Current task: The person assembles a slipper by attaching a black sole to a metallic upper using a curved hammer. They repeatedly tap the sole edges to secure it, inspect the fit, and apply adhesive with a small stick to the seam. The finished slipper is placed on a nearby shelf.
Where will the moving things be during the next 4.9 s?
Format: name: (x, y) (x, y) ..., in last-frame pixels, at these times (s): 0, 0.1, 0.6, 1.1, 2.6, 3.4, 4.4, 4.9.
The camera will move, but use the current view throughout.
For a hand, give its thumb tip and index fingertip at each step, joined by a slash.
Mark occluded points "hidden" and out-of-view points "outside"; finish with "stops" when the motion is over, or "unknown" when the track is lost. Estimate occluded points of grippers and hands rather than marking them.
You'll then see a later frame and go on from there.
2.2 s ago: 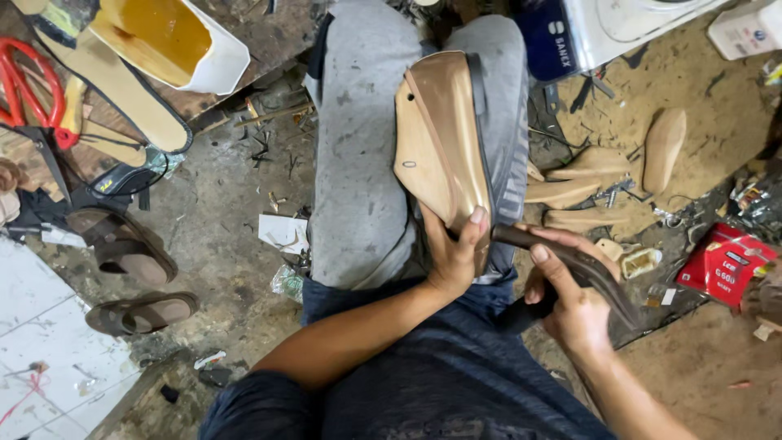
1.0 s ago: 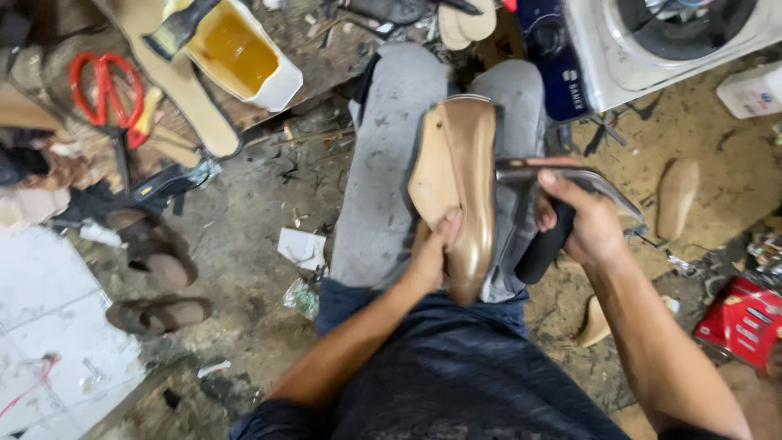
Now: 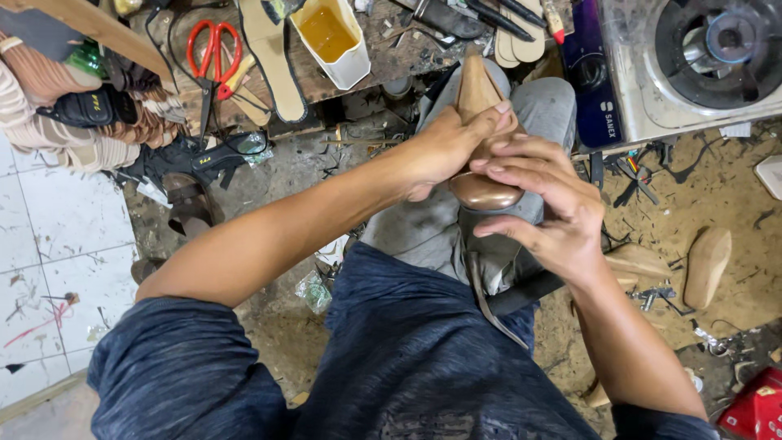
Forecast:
metallic bronze slipper with black sole on a wooden last: (485, 141) (487, 139) (489, 139) (490, 141) (518, 122) (508, 126) (543, 133) (512, 147)
curved hammer with black handle: (501, 302) (501, 302) (501, 302) (501, 302) (501, 302) (501, 302) (510, 309) (714, 290)
left hand: (504, 106)/(508, 133) (509, 104)/(514, 126) (515, 101)/(492, 125) (516, 96)/(528, 122) (521, 85)/(532, 102) (524, 87)/(529, 113) (533, 184)/(620, 83) (514, 186)/(580, 101)
right hand: (475, 234)/(491, 166) (482, 236)/(493, 173) (481, 210)/(497, 184) (479, 217)/(498, 165) (548, 191)/(600, 131) (517, 194)/(554, 138) (524, 321)/(524, 266) (627, 286)/(649, 265)

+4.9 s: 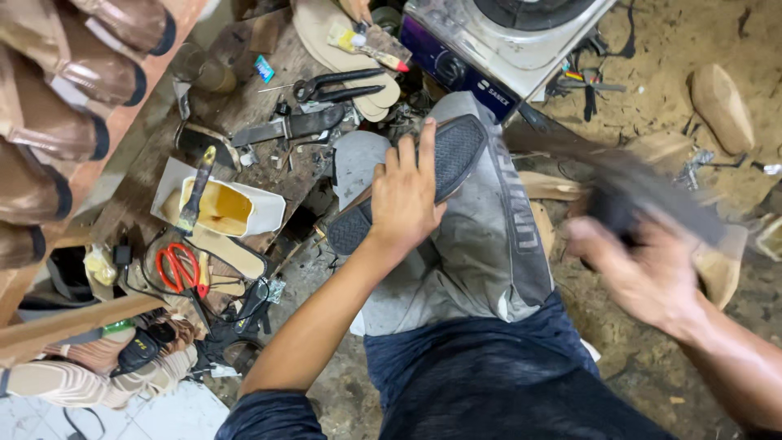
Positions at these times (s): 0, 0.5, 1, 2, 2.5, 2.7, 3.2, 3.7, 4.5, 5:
metallic bronze slipper with black sole on a wooden last: (409, 183) (414, 190) (408, 185) (411, 189) (405, 194) (408, 193) (405, 190) (400, 178) (394, 170) (390, 173)
curved hammer with black handle: (635, 202) (716, 230) (516, 194) (734, 119) (539, 142) (689, 117) (545, 170) (604, 177) (657, 207) (510, 153)
left hand: (440, 204)/(425, 118) (444, 213)/(428, 126) (438, 201)/(415, 119) (441, 198)/(418, 124) (429, 203)/(414, 132) (439, 214)/(415, 138) (428, 203)/(412, 128) (437, 198)/(412, 116) (429, 190)/(400, 113) (428, 192)/(390, 117)
right hand: (576, 235)/(586, 200) (601, 216)/(595, 202) (495, 203)/(503, 184) (610, 160)/(595, 141) (532, 157)/(530, 163) (603, 157)/(589, 156) (547, 184)/(540, 199) (550, 190)/(546, 188) (595, 219)/(563, 187) (497, 176)/(510, 144)

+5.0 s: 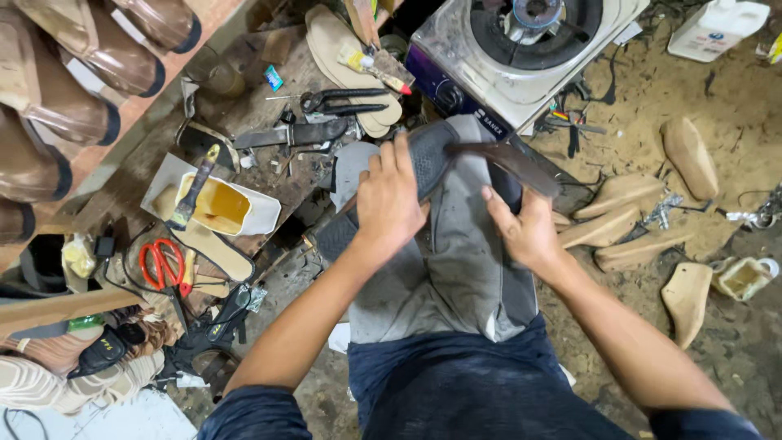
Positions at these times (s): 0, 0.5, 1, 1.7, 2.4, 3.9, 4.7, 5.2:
metallic bronze slipper with black sole on a wooden last: (391, 186) (414, 185) (461, 210) (438, 224) (448, 222) (412, 201) (385, 211) (386, 210)
curved hammer with black handle: (507, 174) (507, 344) (499, 328) stops
left hand: (425, 207)/(396, 134) (440, 199)/(390, 99) (446, 213)/(432, 141) (396, 220)/(404, 180) (441, 200)/(370, 150) (414, 230)/(404, 183) (426, 252)/(415, 214) (331, 196)/(394, 171)
right hand: (492, 196)/(505, 167) (528, 309)/(533, 289) (481, 279)/(492, 236) (477, 271)/(506, 234) (486, 250)/(520, 237) (460, 212)/(456, 160) (434, 251)/(427, 198) (436, 261)/(421, 234)

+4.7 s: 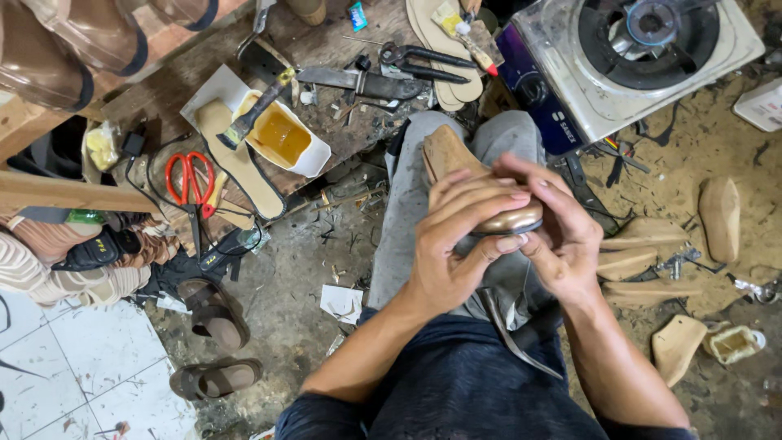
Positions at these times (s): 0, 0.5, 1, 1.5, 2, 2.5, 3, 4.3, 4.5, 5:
metallic bronze slipper with black sole on a wooden last: (479, 189) (462, 189) (448, 137) (444, 136) (502, 123) (513, 170) outside outside outside outside
left hand: (513, 243)/(512, 201) (398, 158)/(471, 151) (375, 104)/(454, 88) (374, 107)/(432, 85) (514, 153)/(447, 95) (458, 136)/(487, 113) (439, 197)/(446, 171) (424, 192)/(434, 171) stops
right hand: (518, 244)/(533, 188) (515, 255)/(505, 223) (511, 247)/(515, 191) (497, 244)/(510, 179) (491, 240)/(538, 148) (600, 231)/(480, 205) outside/(692, 11) (714, 18)/outside outside outside

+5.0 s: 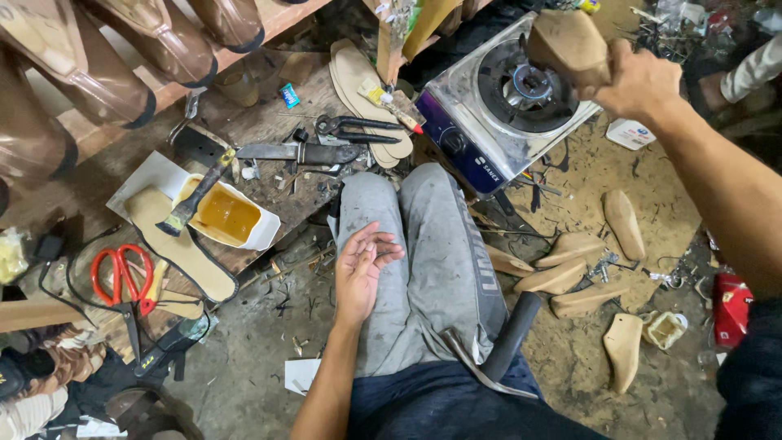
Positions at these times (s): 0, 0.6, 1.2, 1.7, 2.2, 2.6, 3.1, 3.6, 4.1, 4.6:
metallic bronze slipper with black sole on a wooden last: (572, 51) (450, 250) (417, 284) (431, 304) (430, 295) (431, 300) (428, 286) (428, 285) (425, 283) (453, 143)
curved hammer with black handle: (497, 362) (497, 362) (534, 376) (524, 319) (516, 296) (516, 285) (504, 269) (499, 251) (504, 375) (507, 439)
left hand: (372, 247)/(377, 225) (378, 232)/(381, 162) (404, 236)/(391, 213) (430, 251)/(428, 237) (434, 246)/(431, 231) (439, 260)/(438, 240) (439, 254)/(436, 237) (438, 257)/(436, 238) (424, 312)/(418, 284) (427, 143)/(423, 95)
right hand: (577, 66)/(602, 42) (509, 256)/(452, 282) (566, 387)/(521, 358) (507, 313)/(493, 305) (497, 295)/(488, 286) (508, 284)/(496, 274) (503, 269)/(495, 262) (499, 249)/(488, 242) (513, 389)/(477, 344) unknown

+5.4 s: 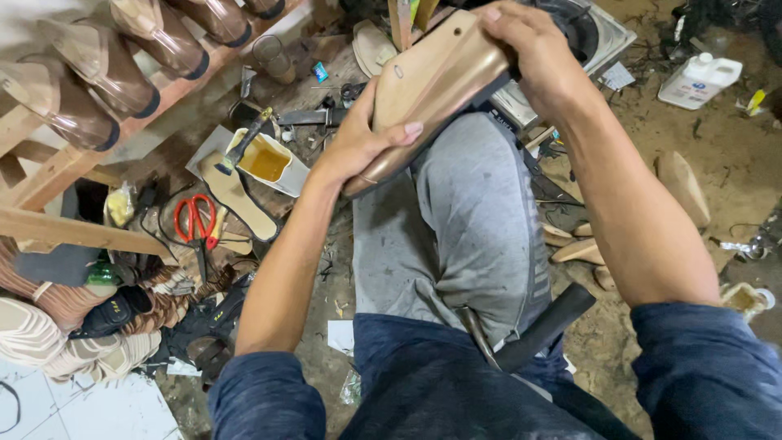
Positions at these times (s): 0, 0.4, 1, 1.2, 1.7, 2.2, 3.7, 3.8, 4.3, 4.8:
metallic bronze slipper with black sole on a wooden last: (428, 98) (411, 211) (430, 239) (433, 242) (429, 226) (429, 222) (416, 183) (415, 183) (437, 243) (441, 244)
curved hammer with black handle: (516, 351) (506, 307) (540, 230) (511, 194) (508, 184) (516, 166) (532, 193) (530, 195) (554, 280) (540, 284)
left hand: (411, 136)/(398, 76) (378, 204)/(390, 190) (429, 194)/(428, 184) (433, 199)/(436, 188) (434, 194)/(442, 191) (434, 192)/(442, 188) (428, 198)/(420, 196) (426, 201)/(421, 197) (438, 261)/(443, 255) (452, 274)/(445, 266)
right hand: (490, 20)/(475, 22) (514, 333)/(488, 310) (518, 233)/(510, 224) (506, 193)/(492, 190) (491, 192)/(480, 187) (487, 186)/(478, 183) (506, 216)/(490, 199) (508, 219)/(493, 204) (534, 279)/(517, 279) (515, 282)/(510, 280)

